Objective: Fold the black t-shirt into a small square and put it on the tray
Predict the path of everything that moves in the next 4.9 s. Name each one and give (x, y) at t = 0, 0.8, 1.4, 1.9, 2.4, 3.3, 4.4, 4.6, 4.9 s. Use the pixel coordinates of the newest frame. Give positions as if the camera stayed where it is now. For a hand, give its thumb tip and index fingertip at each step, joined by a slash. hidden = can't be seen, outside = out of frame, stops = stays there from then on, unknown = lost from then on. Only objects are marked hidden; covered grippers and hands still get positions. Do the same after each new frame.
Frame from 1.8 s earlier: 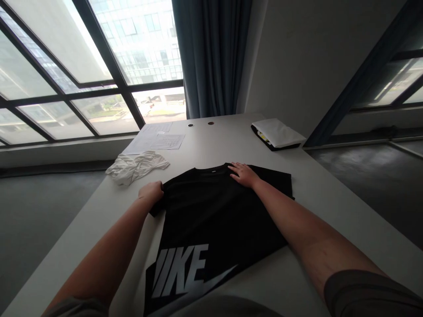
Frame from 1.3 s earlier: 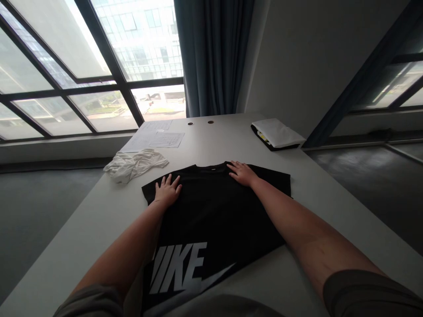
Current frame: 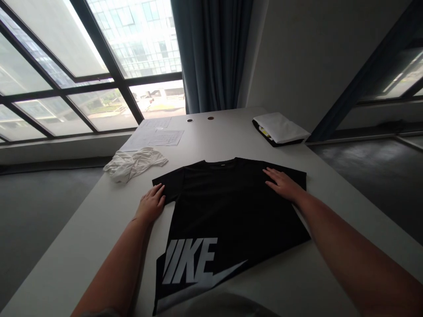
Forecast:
black Nike t-shirt: (230, 229) (219, 223) (214, 213) (216, 203) (215, 191) (212, 186) (212, 185) (211, 188) (212, 196)
left hand: (163, 196)/(164, 186) (184, 179)/(179, 171) (193, 170)/(188, 162) (195, 164)/(190, 157) (194, 157)/(189, 151) (161, 230)/(162, 213) (153, 216)/(154, 205) (152, 214)/(154, 203) (156, 229)/(158, 225)
right hand: (267, 182)/(263, 171) (266, 183)/(265, 173) (275, 177)/(279, 167) (260, 179)/(257, 168) (255, 166)/(252, 159) (263, 191)/(259, 182) (258, 170)/(259, 168) (259, 168)/(261, 166) (261, 191)/(258, 181)

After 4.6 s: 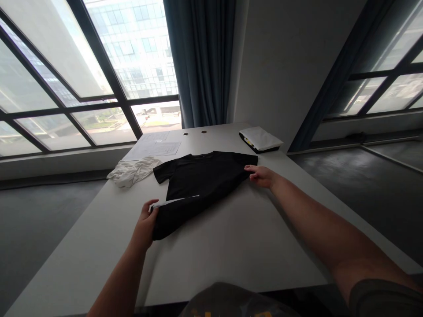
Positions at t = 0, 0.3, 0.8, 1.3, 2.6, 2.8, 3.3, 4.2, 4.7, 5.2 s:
black Nike t-shirt: (206, 188) (207, 195) (210, 201) (208, 203) (213, 209) stops
left hand: (157, 207)/(158, 201) (159, 224)/(161, 222) (179, 243)/(185, 227) (174, 246)/(179, 229) (159, 177)/(157, 176) (158, 176)/(155, 176) (159, 179)/(153, 177) (159, 181)/(154, 178) (158, 181)/(152, 178) (216, 176)/(216, 168)
right hand: (244, 169)/(246, 168) (247, 187)/(245, 180) (254, 199)/(252, 196) (261, 219)/(260, 219) (252, 194)/(249, 183) (253, 193)/(249, 183) (254, 185)/(252, 178) (252, 177)/(250, 173) (252, 178)/(250, 174) (256, 169)/(256, 166)

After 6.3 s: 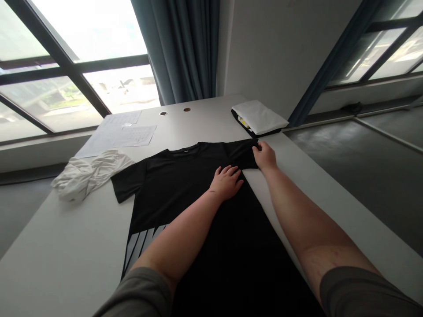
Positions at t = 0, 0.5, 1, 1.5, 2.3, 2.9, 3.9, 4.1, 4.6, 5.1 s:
black Nike t-shirt: (202, 216) (203, 215) (202, 217) (202, 217) (202, 217) (202, 217) (195, 222) (192, 223) (188, 227) (196, 221)
left hand: (243, 181)/(242, 171) (248, 186)/(248, 173) (243, 209)/(247, 204) (198, 175)/(195, 165) (200, 173)/(197, 163) (144, 190)/(140, 179) (125, 181)/(124, 174) (124, 178)/(121, 169) (142, 179)/(141, 163) (146, 196)/(144, 181)
right hand: (254, 147)/(254, 145) (246, 142)/(239, 138) (221, 161)/(215, 148) (230, 162)/(226, 153) (223, 153)/(220, 145) (222, 155)/(221, 145) (138, 201)/(140, 192) (137, 205)/(137, 194) (156, 173)/(152, 173) (170, 173)/(168, 171)

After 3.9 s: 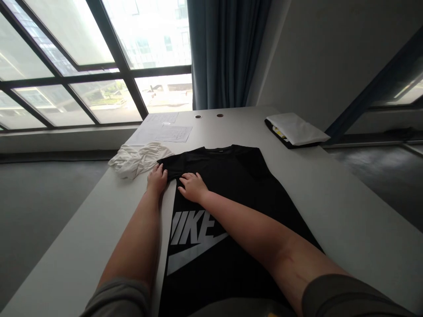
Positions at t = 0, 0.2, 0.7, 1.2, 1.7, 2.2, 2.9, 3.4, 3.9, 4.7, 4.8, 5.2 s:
left hand: (165, 170)/(163, 163) (166, 167)/(163, 158) (186, 169)/(186, 155) (184, 185)/(184, 172) (180, 183)/(184, 182) (188, 182)/(188, 176) (188, 181)/(185, 172) (188, 185)/(183, 176) (193, 189)/(192, 180) (192, 186)/(192, 176) (191, 187)/(191, 176) (189, 187)/(188, 175)
right hand: (178, 187)/(178, 181) (177, 191)/(175, 182) (198, 166)/(192, 165) (205, 169)/(203, 167) (206, 168)/(205, 163) (190, 166)/(190, 158) (184, 164)/(185, 157) (184, 164)/(184, 156) (183, 163)/(183, 156) (193, 166)/(192, 159) (196, 165)/(195, 157) (243, 162)/(243, 154)

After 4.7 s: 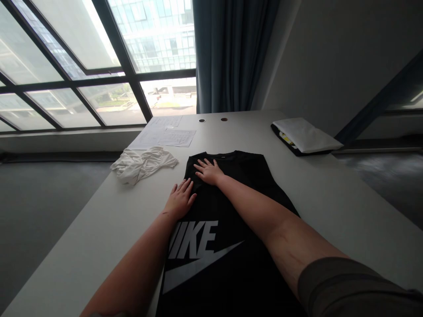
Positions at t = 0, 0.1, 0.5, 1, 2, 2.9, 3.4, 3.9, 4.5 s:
black Nike t-shirt: (233, 225) (233, 225) (233, 225) (233, 225) (233, 225) (233, 225) (231, 219) (230, 208) (230, 213)
left hand: (194, 194)/(194, 183) (193, 195)/(193, 183) (191, 194)/(190, 182) (189, 191)/(187, 182) (198, 166)/(187, 161) (196, 175)/(191, 168) (197, 180)/(192, 170) (200, 172)/(195, 163) (207, 224)/(211, 207)
right hand: (195, 173)/(194, 165) (198, 171)/(197, 163) (248, 169)/(248, 161) (249, 172)/(248, 163) (249, 173)/(248, 164) (249, 173)/(247, 164) (249, 170)/(248, 162) (250, 164)/(248, 157) (259, 207)/(253, 192)

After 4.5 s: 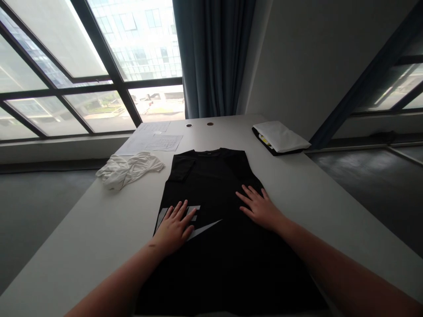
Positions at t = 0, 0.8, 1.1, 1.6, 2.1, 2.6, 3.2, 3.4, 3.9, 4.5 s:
black Nike t-shirt: (215, 209) (215, 209) (215, 209) (215, 209) (215, 209) (215, 209) (215, 209) (214, 217) stops
left hand: (191, 224)/(195, 208) (146, 266)/(145, 245) (140, 270)/(141, 271) (136, 273)/(138, 271) (153, 239)/(156, 228) (156, 223)/(160, 215) (158, 233)/(163, 226) (160, 234)/(165, 229) (160, 252)/(166, 246) (148, 271)/(159, 261)
right hand: (240, 205)/(236, 191) (269, 212)/(264, 200) (269, 212)/(265, 201) (271, 213)/(265, 202) (278, 206)/(272, 199) (257, 190)/(252, 187) (171, 170)/(172, 170) (171, 171)/(172, 167) (175, 164)/(174, 164) (182, 154)/(183, 155)

